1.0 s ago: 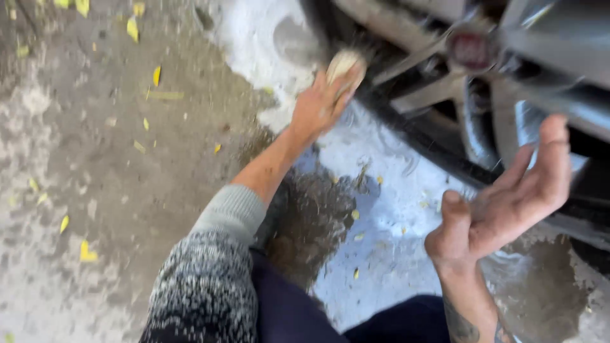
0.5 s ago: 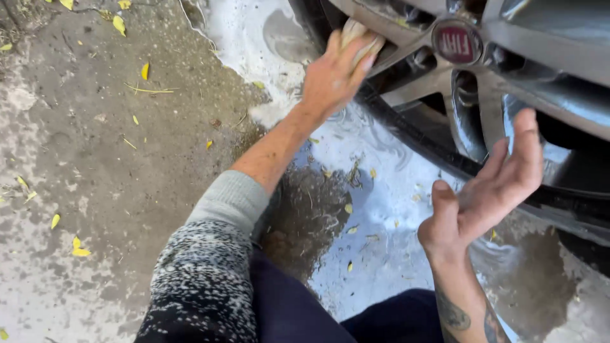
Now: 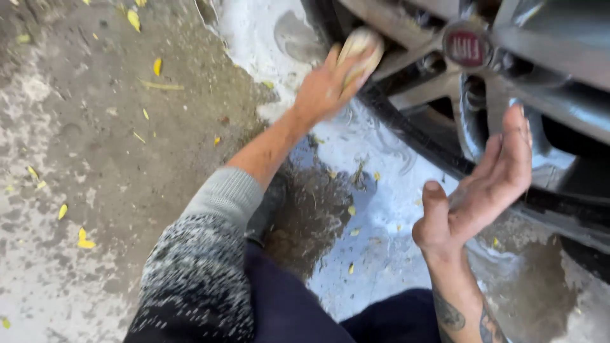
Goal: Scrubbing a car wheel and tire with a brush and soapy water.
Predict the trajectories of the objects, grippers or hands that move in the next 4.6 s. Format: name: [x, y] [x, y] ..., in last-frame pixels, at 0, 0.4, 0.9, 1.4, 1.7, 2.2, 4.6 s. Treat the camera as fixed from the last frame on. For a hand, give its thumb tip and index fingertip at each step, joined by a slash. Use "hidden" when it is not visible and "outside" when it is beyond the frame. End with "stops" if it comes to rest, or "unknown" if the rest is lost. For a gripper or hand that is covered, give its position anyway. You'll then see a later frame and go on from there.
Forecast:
cream scrub brush: [357, 57] [316, 104] [335, 49] [354, 44] [358, 55] [333, 64] [264, 24]
left hand: [363, 79]/[367, 49] [331, 105]/[331, 80] [340, 94]/[339, 51] [343, 79]/[359, 48] [350, 75]/[364, 46] [319, 97]/[337, 72] [281, 23]/[271, 13]
right hand: [430, 175]/[517, 141] [426, 181]/[503, 147] [416, 179]/[490, 150] [422, 190]/[495, 158] [418, 177]/[492, 149] [422, 182]/[498, 156] [400, 191]/[473, 152]

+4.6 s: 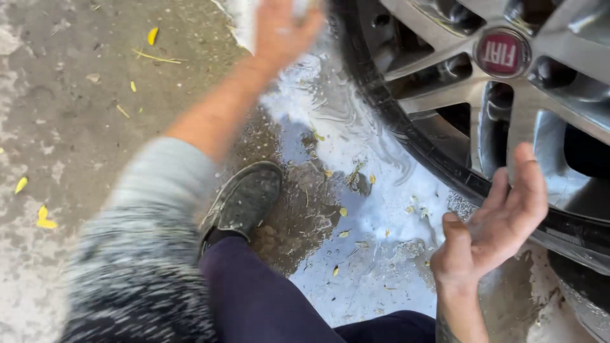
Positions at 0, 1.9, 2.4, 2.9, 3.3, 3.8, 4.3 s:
cream scrub brush: [301, 6] hidden hidden outside [293, 18] hidden hidden
left hand: [320, 8]/outside outside unknown
right hand: [443, 199]/[531, 166] [441, 193]/[528, 159] [439, 190]/[514, 147] outside outside [391, 61]/[385, 12] [396, 130]/[411, 121]

